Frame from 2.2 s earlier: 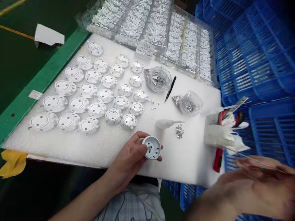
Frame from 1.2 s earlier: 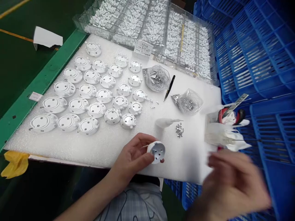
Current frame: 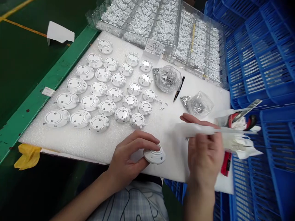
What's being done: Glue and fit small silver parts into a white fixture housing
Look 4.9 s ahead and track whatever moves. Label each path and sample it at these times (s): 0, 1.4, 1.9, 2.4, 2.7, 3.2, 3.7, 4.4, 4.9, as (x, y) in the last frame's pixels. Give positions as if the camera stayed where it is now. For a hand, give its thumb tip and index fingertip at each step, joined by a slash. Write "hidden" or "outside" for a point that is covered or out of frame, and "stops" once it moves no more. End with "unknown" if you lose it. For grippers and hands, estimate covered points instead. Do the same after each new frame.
translucent glue bottle: (194, 130) (201, 152) (201, 152) (201, 152) (205, 152) (211, 151) (180, 126) (164, 125) (164, 125)
small silver part: hidden hidden hidden hidden hidden hidden hidden (168, 102) (192, 113)
left hand: (155, 152)/(162, 153) (155, 150)/(165, 152) (153, 150)/(163, 151) (153, 150)/(162, 151) (153, 150)/(163, 151) (153, 149)/(163, 151) (152, 151)/(162, 154) (148, 153)/(159, 157) (149, 153)/(161, 157)
right hand: (197, 129)/(193, 124) (207, 141)/(199, 159) (206, 142)/(199, 159) (206, 142)/(199, 159) (211, 142)/(202, 159) (228, 141)/(204, 157) (170, 129)/(172, 122) (171, 104)/(167, 104) (190, 108)/(191, 110)

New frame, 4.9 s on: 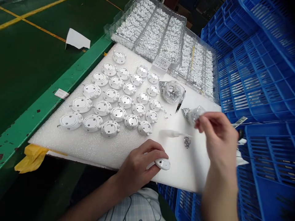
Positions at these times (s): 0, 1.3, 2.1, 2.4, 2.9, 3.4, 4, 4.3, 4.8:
white round fixture housing: (162, 163) (176, 173) (166, 164) (162, 154) (168, 163) (173, 169) stops
small silver part: (195, 125) (181, 159) (178, 153) (165, 159) (172, 158) (181, 158) hidden hidden hidden
left hand: (157, 159)/(170, 163) (175, 173)/(192, 167) (173, 166)/(177, 162) (166, 153)/(167, 149) (176, 164)/(178, 161) (177, 169)/(186, 164) (177, 169)/(186, 164) (173, 170)/(186, 164) (174, 171)/(185, 163)
right hand: (194, 120)/(194, 122) (184, 161)/(183, 161) (179, 154)/(177, 155) (170, 162)/(166, 162) (172, 161)/(171, 165) (180, 157)/(180, 160) (185, 158)/(184, 156) (259, 164)/(267, 165) (249, 155)/(248, 158)

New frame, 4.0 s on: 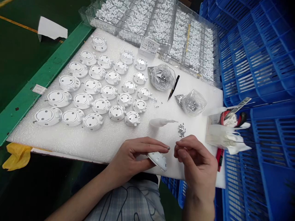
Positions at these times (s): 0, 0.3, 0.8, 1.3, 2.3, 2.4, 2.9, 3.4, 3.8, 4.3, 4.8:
thin metal rod: (233, 141) (233, 141) (241, 144) (208, 159) (272, 161) (278, 162) (236, 142) stops
small silver part: hidden hidden hidden hidden hidden hidden hidden (169, 150) (171, 146) stops
right hand: (174, 148)/(173, 146) (259, 150)/(269, 151) (250, 140)/(249, 143) (261, 166)/(240, 172) outside outside (265, 158)/(269, 159) (169, 151)/(170, 153) (173, 148)/(172, 147) (170, 145)/(170, 145) (167, 146)/(169, 146)

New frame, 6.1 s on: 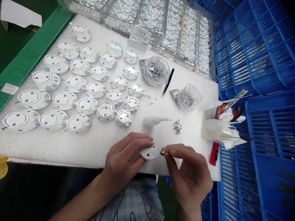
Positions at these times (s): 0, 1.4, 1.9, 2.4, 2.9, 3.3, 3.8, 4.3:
white round fixture housing: (149, 152) (148, 152) (148, 154) (149, 155) (149, 156) (149, 159) (149, 158) (149, 162)
small silver part: (162, 152) (156, 154) (156, 156) (157, 156) (156, 158) (155, 162) (155, 161) (152, 170)
left hand: (146, 147)/(154, 149) (146, 150)/(153, 154) (145, 152)/(152, 156) (148, 155)/(153, 156) (151, 157)/(153, 157) (150, 156)/(149, 158) (150, 155)/(151, 157) (155, 163)/(151, 164)
right hand: (167, 157)/(172, 156) (160, 161)/(154, 160) (162, 160)/(163, 155) (159, 159)/(156, 159) (159, 160)/(156, 162) (169, 156)/(167, 157) (162, 166)/(157, 162) (158, 157)/(156, 147)

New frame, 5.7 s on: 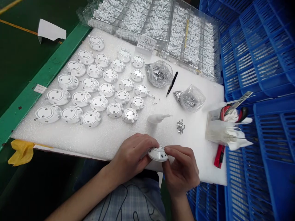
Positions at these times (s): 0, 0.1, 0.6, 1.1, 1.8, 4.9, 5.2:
white round fixture housing: (158, 154) (162, 154) (158, 151) (157, 149) (148, 144) (144, 152) (145, 148)
left hand: (156, 149)/(159, 151) (161, 152)/(163, 151) (157, 152)/(161, 148) (159, 151)/(160, 149) (148, 144)/(151, 143) (137, 150)/(145, 149) (140, 146)/(146, 148)
right hand: (165, 155)/(167, 150) (167, 153)/(170, 149) (165, 158)/(165, 147) (164, 154)/(164, 149) (152, 123)/(150, 119) unknown

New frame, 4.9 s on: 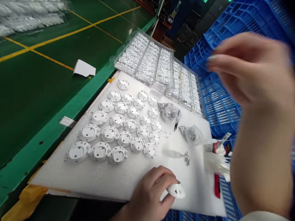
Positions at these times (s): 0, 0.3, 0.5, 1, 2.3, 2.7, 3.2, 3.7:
white round fixture housing: (176, 191) (176, 186) (176, 183) (176, 180) (175, 179) (176, 181) (178, 184) (181, 185)
small white plastic part: hidden (225, 186) (194, 173) (187, 175) (181, 177) (182, 178) (183, 180) (184, 179)
left hand: (165, 187)/(178, 188) (168, 184)/(180, 188) (171, 181)/(180, 184) (174, 178)/(182, 178) (171, 174)/(179, 174) (172, 175)/(180, 176) (175, 178)/(181, 180) (181, 183)/(186, 177)

